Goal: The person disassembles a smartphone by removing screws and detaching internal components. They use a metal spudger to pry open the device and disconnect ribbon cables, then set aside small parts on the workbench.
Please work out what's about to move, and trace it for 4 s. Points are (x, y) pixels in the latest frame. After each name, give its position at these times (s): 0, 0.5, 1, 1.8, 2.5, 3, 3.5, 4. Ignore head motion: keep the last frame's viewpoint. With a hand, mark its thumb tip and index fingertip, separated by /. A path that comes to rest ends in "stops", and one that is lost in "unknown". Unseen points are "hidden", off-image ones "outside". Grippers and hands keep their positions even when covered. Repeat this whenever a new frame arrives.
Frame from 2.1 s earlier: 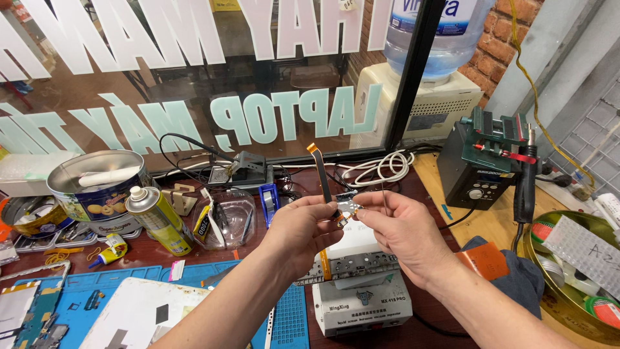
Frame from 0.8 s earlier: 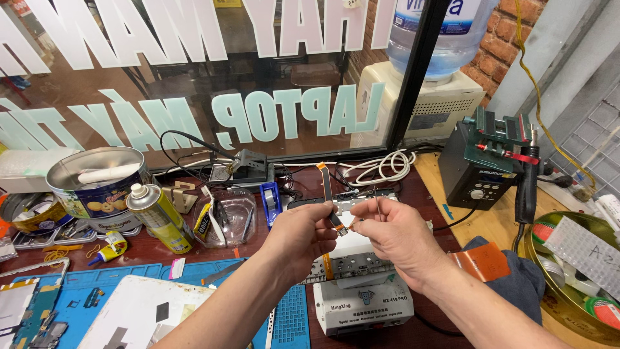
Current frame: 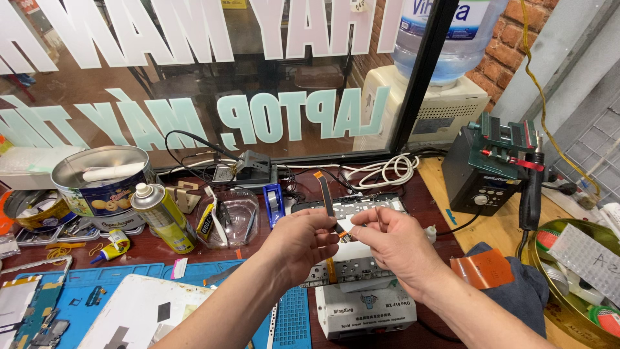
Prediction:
black ribbon cable with orange connector: (326, 199) (318, 199) (349, 222) (366, 228) (360, 218) (345, 236) (348, 237) (346, 241)
flat metal spudger: (378, 215) (377, 216) (404, 218) (377, 247) (382, 230) (371, 247) stops
left hand: (333, 218)/(333, 218) (330, 221)/(328, 227) (350, 245)/(347, 247) (360, 257)/(356, 252) (359, 236)/(358, 238) (339, 265)/(343, 258) (340, 272)/(340, 266) (350, 274)/(338, 267)
right hand: (355, 232)/(353, 225) (356, 226)/(354, 224) (395, 235)/(391, 230) (370, 270)/(377, 264) (369, 251)/(372, 252) (367, 266)/(370, 264) (363, 266)/(373, 265) (366, 272)/(374, 269)

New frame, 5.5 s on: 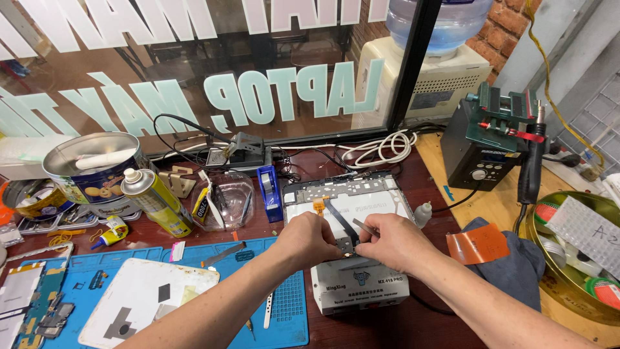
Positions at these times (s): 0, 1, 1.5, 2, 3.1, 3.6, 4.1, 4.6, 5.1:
flat metal spudger: (365, 228) (367, 227) (366, 231) (364, 229) (420, 198) (415, 195) (403, 176) (410, 168) (299, 189)
left hand: (338, 257)/(328, 250) (343, 258)/(333, 250) (344, 259)/(330, 250) (349, 255)/(336, 247) (290, 225)/(289, 226) (292, 218)/(283, 213) (293, 203)/(282, 185) (286, 199)/(280, 180) (277, 178)/(281, 182)
right hand: (361, 252)/(370, 246) (365, 253)/(372, 245) (362, 254)/(372, 247) (364, 251)/(369, 243) (408, 207)/(407, 213) (406, 202)/(406, 214) (396, 185)/(397, 175) (408, 174)/(414, 172) (314, 194)/(315, 203)

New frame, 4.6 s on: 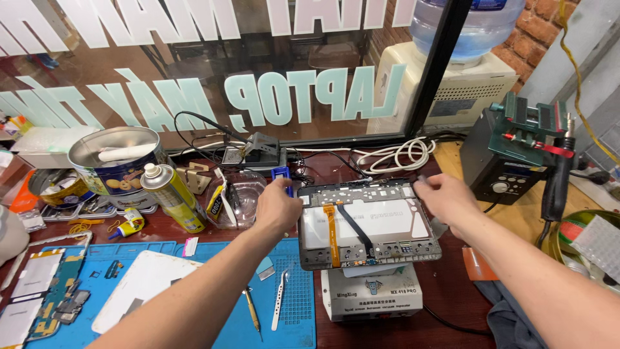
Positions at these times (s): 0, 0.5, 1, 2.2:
flat metal spudger: (423, 180) (311, 197) (286, 223) hidden
left hand: (295, 205)/(290, 185) (289, 184)/(293, 188) (256, 213)/(266, 222) (244, 259)/(247, 255)
right hand: (421, 186)/(427, 184) (326, 203)/(326, 212) (303, 224)/(304, 231) (311, 237)/(310, 242)

